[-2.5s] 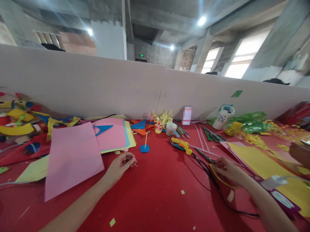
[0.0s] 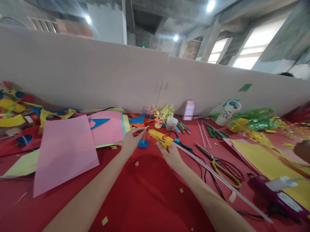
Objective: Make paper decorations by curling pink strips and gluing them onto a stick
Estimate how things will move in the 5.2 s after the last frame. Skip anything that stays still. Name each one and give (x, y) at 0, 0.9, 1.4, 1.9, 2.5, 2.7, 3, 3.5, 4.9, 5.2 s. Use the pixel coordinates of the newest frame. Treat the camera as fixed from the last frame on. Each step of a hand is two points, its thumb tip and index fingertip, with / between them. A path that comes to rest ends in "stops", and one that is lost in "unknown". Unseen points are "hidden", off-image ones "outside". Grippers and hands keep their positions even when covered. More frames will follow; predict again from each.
yellow hot glue gun: (161, 138) (161, 138) (160, 139) (159, 139) (158, 139) (158, 139) (158, 139) (159, 139) hidden (178, 131)

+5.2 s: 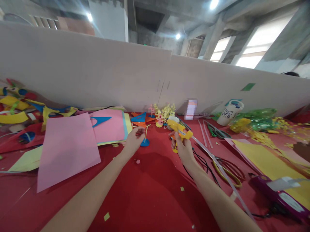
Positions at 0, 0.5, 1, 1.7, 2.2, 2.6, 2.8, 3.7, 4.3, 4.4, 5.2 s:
yellow hot glue gun: (180, 130) (164, 144) (159, 147) (159, 144) (156, 148) (156, 149) (155, 149) (165, 140) (169, 141) (164, 138) (172, 141)
small curled pink paper piece: (138, 161) (138, 160) (137, 151) (135, 148) (136, 150) (136, 150) (136, 150) (136, 148) (137, 147) (138, 144) (148, 134)
left hand: (144, 134)/(145, 131) (138, 161)/(140, 161) (138, 152)/(139, 149) (135, 149)/(136, 146) (136, 151)/(137, 148) (136, 151)/(138, 147) (136, 151)/(138, 147) (136, 150)/(136, 149) (138, 149)/(138, 145) (139, 147)/(139, 143) (144, 137)/(144, 133)
right hand: (175, 132)/(170, 136) (163, 148)/(162, 155) (158, 153)/(159, 159) (158, 150)/(157, 157) (155, 155)/(157, 159) (154, 155)/(156, 160) (155, 155)/(154, 158) (164, 145)/(162, 153) (168, 140)/(171, 148) (160, 142)/(161, 145) (149, 135)/(150, 133)

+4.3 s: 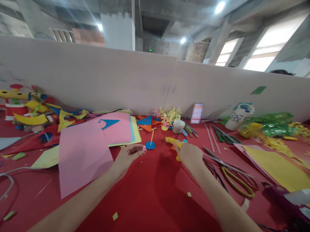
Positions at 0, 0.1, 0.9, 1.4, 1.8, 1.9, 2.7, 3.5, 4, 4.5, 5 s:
yellow hot glue gun: (175, 144) (170, 140) (178, 143) stops
stick on round blue base: (151, 142) (151, 142) (151, 142) (151, 141) (151, 141) (151, 141) (151, 141) (152, 145) stops
small curled pink paper piece: (144, 148) (145, 145) (155, 136) (154, 131) (154, 131) (154, 131) (153, 131) (154, 130) (156, 132) (157, 132) (154, 131)
left hand: (145, 150)/(145, 147) (146, 149)/(146, 145) (151, 139)/(150, 135) (154, 134)/(154, 131) (154, 134)/(154, 131) (154, 134)/(154, 131) (154, 134)/(154, 132) (155, 136)/(153, 134) stops
right hand: (173, 143)/(177, 150) (166, 145)/(167, 148) (155, 137)/(156, 135) (155, 132)/(155, 132) (154, 133)/(154, 132) (155, 133)/(155, 132) (154, 133)/(153, 130) (159, 130)/(155, 130) (157, 131)/(157, 133) (157, 132)/(157, 133) (161, 129)/(157, 132)

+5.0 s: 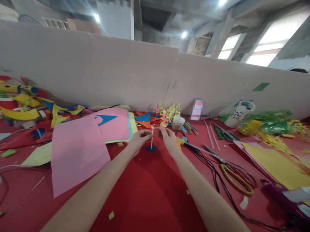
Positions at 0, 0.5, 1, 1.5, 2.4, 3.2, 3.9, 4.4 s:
stick on round blue base: (152, 144) (145, 137) stops
small curled pink paper piece: (153, 128) (146, 127) (148, 127) stops
pink paper sheet: (79, 153) (79, 153) (79, 153) (79, 153) (79, 153) (74, 148) (123, 198) (115, 180)
left hand: (154, 135)/(153, 133) (147, 131)/(146, 130) (148, 133)/(148, 132) (148, 134)/(148, 133) (148, 134)/(148, 133) (103, 169)/(106, 154) outside/(135, 196) (126, 214)/(133, 185)
right hand: (160, 126)/(156, 129) (155, 134)/(156, 138) (152, 139)/(153, 140) (152, 141)/(151, 141) (151, 140)/(152, 143) (146, 148)/(144, 149) (148, 170)/(143, 167) (149, 191)/(147, 185)

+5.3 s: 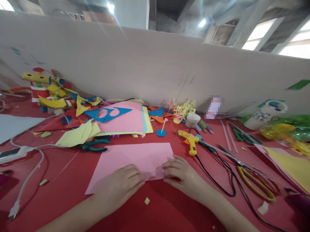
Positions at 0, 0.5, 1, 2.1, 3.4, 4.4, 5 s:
pink paper sheet: (134, 166) (134, 164) (134, 164) (135, 162) (135, 161) (136, 161) (137, 160)
right hand: (165, 180)/(163, 180) (169, 183)/(167, 184) (168, 181)/(168, 183) (172, 173)/(175, 175) (173, 174)/(176, 176) (180, 167)/(176, 164) (168, 176)/(164, 176)

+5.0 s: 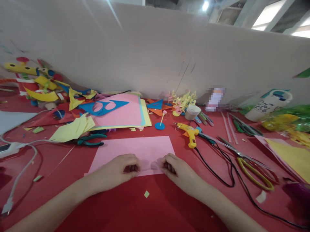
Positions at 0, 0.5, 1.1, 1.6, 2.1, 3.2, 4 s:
pink paper sheet: (134, 155) (134, 155) (141, 155) (141, 155) (142, 155) (144, 157) (142, 158)
left hand: (136, 173)/(138, 175) (136, 175)/(141, 181) (143, 178)/(148, 180) (132, 178)/(132, 184) (127, 179)/(127, 184) (114, 185)/(116, 186) (97, 190)/(103, 181)
right hand: (166, 169)/(162, 169) (164, 174)/(147, 176) (167, 171)/(153, 172) (161, 178)/(146, 176) (152, 189)/(140, 180) (138, 196)/(129, 185) (139, 193)/(128, 182)

